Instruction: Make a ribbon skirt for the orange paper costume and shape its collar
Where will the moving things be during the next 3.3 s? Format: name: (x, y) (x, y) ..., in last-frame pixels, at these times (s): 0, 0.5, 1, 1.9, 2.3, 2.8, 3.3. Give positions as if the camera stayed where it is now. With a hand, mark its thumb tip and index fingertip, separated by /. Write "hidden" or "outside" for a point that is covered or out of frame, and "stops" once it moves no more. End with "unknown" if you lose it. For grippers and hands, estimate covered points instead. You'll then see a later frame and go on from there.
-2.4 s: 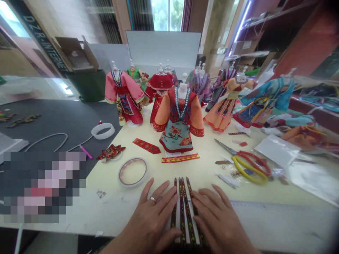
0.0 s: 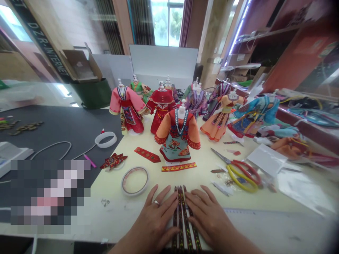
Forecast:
left hand: (175, 226)/(182, 201) (179, 231)/(184, 199) (180, 235)/(184, 201) (176, 235)/(181, 201) (176, 232)/(180, 201) (172, 233)/(179, 205) (173, 234)/(179, 204)
right hand: (192, 213)/(183, 200) (190, 220)/(181, 204) (190, 221)/(180, 204) (195, 223)/(185, 203) (195, 222)/(186, 203) (194, 227)/(187, 209) (193, 226)/(185, 205)

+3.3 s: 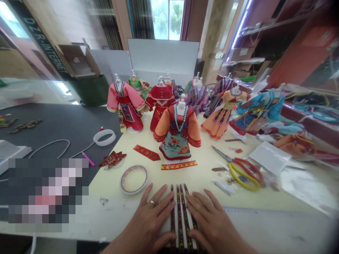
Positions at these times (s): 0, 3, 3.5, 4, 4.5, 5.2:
dark floral ribbon strip: (194, 222) hidden hidden (190, 210) (194, 221) (194, 220)

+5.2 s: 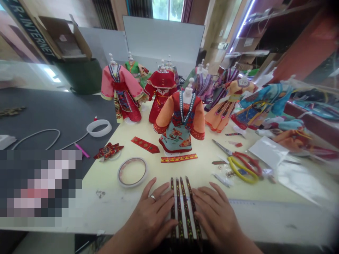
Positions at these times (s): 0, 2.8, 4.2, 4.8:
red and gold patterned band: (179, 158) hidden hidden (182, 206)

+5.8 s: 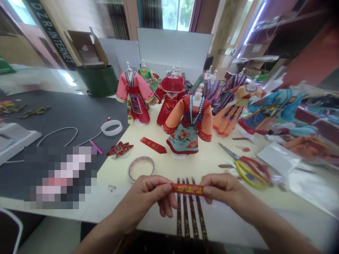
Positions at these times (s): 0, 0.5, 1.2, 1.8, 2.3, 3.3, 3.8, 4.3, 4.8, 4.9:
red and gold patterned band: (188, 189) (190, 177) (187, 178) (186, 179) (186, 179) (186, 179) (188, 180) stops
left hand: (175, 185)/(176, 199) (176, 175)/(173, 182) (173, 177)/(171, 184) (172, 177)/(170, 184) (172, 178)/(170, 184) (170, 178)/(171, 167) (172, 178)/(178, 178) (173, 182)/(177, 180) (182, 196)/(187, 180) (182, 201)/(188, 182)
right hand: (200, 189)/(204, 199) (204, 173)/(208, 183) (201, 174)/(205, 182) (200, 175)/(203, 182) (199, 176)/(203, 182) (200, 177)/(202, 177) stops

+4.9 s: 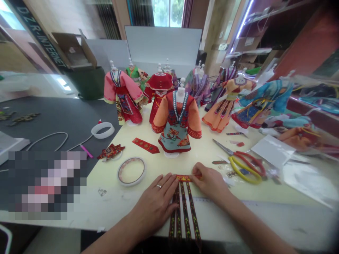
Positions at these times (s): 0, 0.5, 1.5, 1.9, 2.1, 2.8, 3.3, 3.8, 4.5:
red and gold patterned band: (183, 179) (183, 178) (180, 180) (179, 181) (198, 178) (179, 179) stops
dark floral ribbon strip: (173, 220) (173, 220) (173, 220) (173, 220) (173, 220) (173, 220) (173, 220) (173, 220) (170, 212)
left hand: (174, 201)/(180, 181) (170, 205)/(178, 182) (169, 206)/(179, 183) (168, 205)/(177, 181) (168, 204)/(175, 180) (167, 199)/(174, 180) (174, 207)/(179, 182) (175, 208)/(181, 183) (164, 179)/(165, 182)
right hand: (194, 175)/(195, 175) (198, 174)/(197, 173) (180, 195)/(172, 181) (184, 194)/(176, 173) (178, 199)/(170, 179) (193, 197)/(185, 175) (194, 194)/(186, 174) (188, 195)/(177, 178) (194, 178)/(193, 183)

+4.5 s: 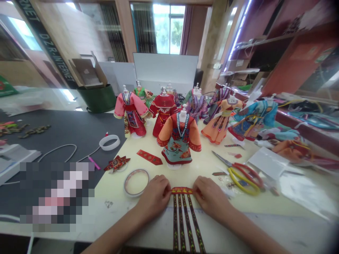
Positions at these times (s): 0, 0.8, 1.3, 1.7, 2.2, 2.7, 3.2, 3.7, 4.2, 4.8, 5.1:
red and gold patterned band: (182, 190) (182, 192) (182, 190) (180, 190) (179, 190) (181, 192) (181, 189) (182, 172) (184, 169) (184, 172) (179, 183)
dark floral ribbon strip: (175, 222) (175, 222) (175, 222) (175, 222) (175, 221) (175, 223) (175, 216) (174, 186) (175, 182) (174, 181) (168, 189)
dark floral ribbon strip: (182, 222) (181, 223) (181, 222) (181, 222) (181, 221) (181, 222) (180, 215) (179, 186) (181, 183) (180, 184) (172, 190)
dark floral ribbon strip: (188, 222) (188, 222) (188, 221) (187, 222) (187, 221) (188, 223) (186, 216) (185, 186) (187, 182) (186, 185) (175, 193)
dark floral ribbon strip: (195, 222) (196, 223) (195, 221) (195, 221) (192, 220) (195, 222) (192, 215) (190, 186) (192, 182) (190, 187) (180, 199)
left hand: (167, 190)/(169, 194) (176, 187)/(175, 182) (169, 187)/(172, 188) (170, 183)/(170, 183) (171, 188)/(172, 193) (171, 188)/(172, 192) (168, 187)/(171, 190) (168, 171)/(173, 173) (172, 167)/(171, 170) (166, 165)/(169, 174) (171, 165)/(172, 176)
right hand: (196, 189)/(196, 194) (193, 194)/(192, 198) (192, 190)/(192, 194) (192, 192)/(191, 191) (187, 190)/(188, 194) (191, 191)/(190, 194) (194, 187)/(193, 193) (194, 170)/(194, 176) (200, 165)/(200, 171) (200, 170)/(201, 178) (197, 167)/(196, 168)

